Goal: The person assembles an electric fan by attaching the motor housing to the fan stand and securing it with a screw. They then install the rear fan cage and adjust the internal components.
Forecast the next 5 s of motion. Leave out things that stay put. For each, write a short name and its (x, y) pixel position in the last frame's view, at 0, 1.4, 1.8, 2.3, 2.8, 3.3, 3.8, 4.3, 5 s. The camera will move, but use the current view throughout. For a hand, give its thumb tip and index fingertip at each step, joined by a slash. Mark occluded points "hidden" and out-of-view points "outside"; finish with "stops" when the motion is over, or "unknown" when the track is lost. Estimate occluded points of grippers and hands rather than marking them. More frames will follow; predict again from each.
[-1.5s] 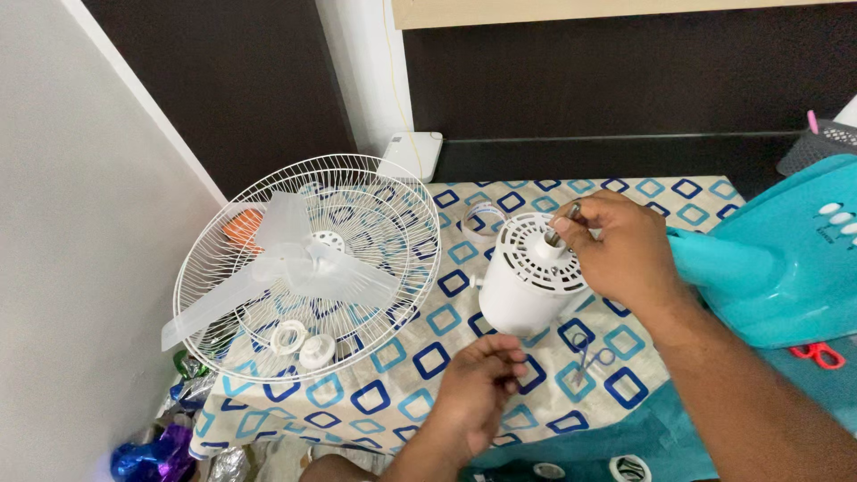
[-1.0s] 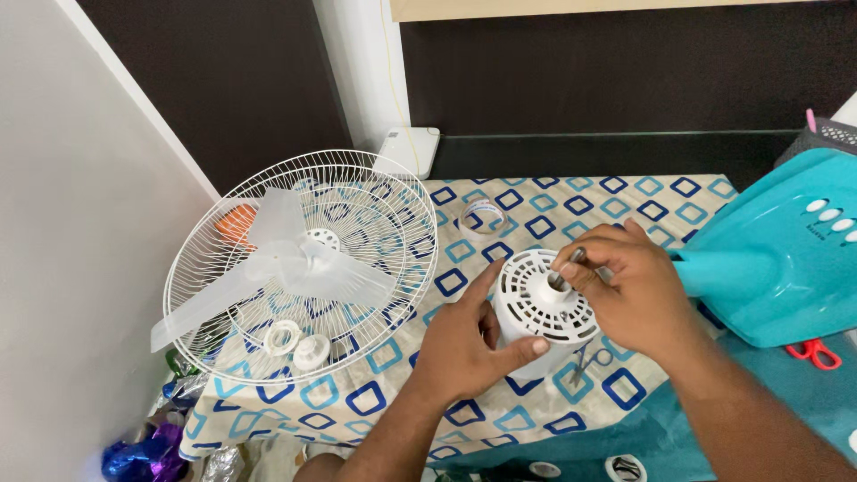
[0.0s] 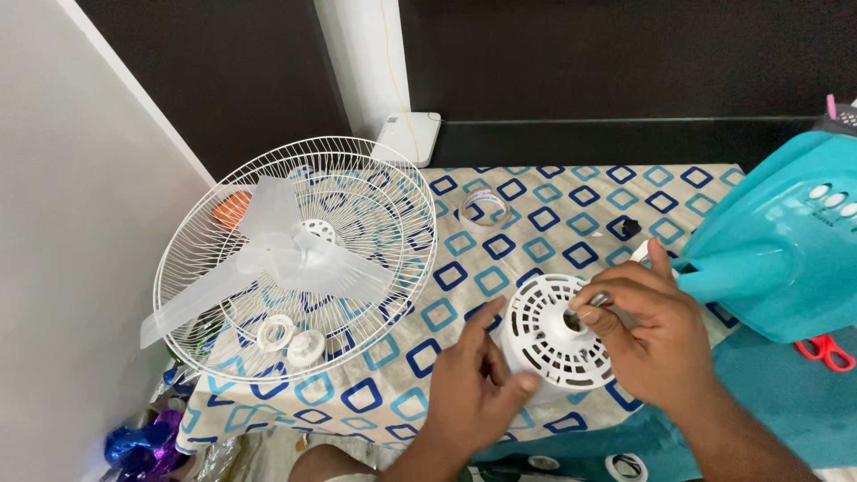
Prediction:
white fan motor housing: (558, 341) (545, 337) (542, 327) (548, 331) (557, 339) (558, 340) (550, 333) stops
teal fan stand: (783, 250) (807, 263) stops
left hand: (528, 371)/(490, 303) (477, 269)/(488, 275) (495, 272)/(505, 270) (542, 308)/(546, 298) (518, 315)/(530, 280) (522, 323)/(539, 280) (541, 318)/(526, 297) (529, 318)/(533, 299) (529, 324)/(521, 294)
right hand: (577, 308)/(580, 307) (575, 299)/(575, 301) (570, 286)/(572, 289) (569, 287)/(570, 288) (564, 292)/(569, 290) (565, 291)/(566, 288) (562, 285)/(565, 285) stops

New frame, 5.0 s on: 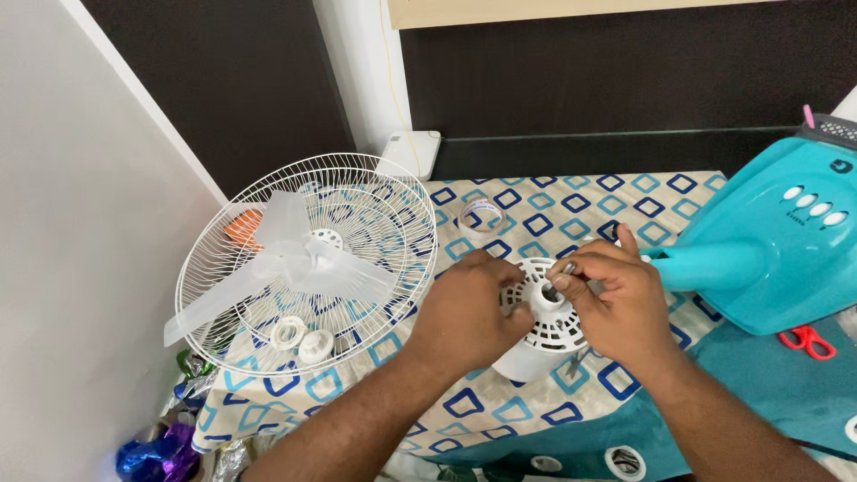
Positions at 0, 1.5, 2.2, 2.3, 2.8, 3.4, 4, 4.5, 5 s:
left hand: (523, 315)/(515, 289) (527, 309)/(522, 303) (528, 314)/(520, 299) (530, 311)/(522, 303) (525, 311)/(529, 309) (504, 286)/(494, 286) (520, 313)/(507, 308) (522, 315)/(507, 307) (527, 312)/(516, 308)

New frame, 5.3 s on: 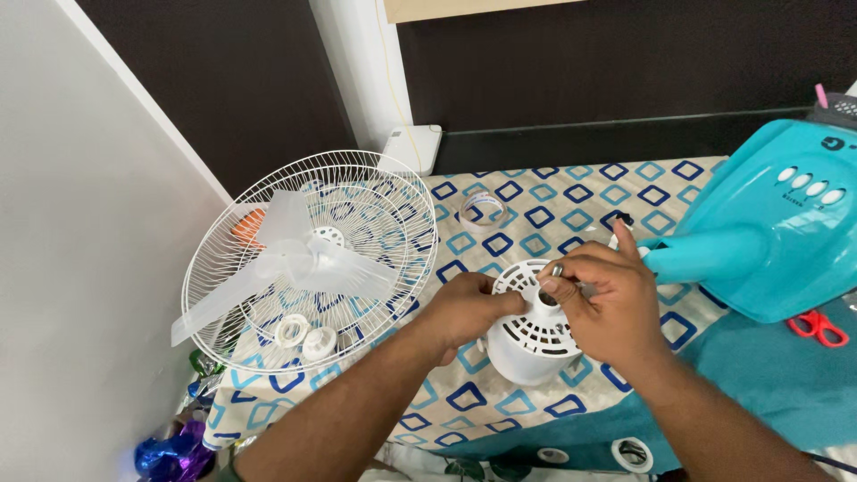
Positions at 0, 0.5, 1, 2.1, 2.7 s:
left hand: (520, 307)/(510, 303) (515, 299)/(487, 271) (517, 313)/(512, 310) (521, 312)/(523, 310) (529, 325)/(527, 328)
right hand: (543, 282)/(549, 282) (545, 278)/(548, 281) (546, 278)/(550, 282) (553, 289)/(554, 290) (566, 311)/(564, 311)

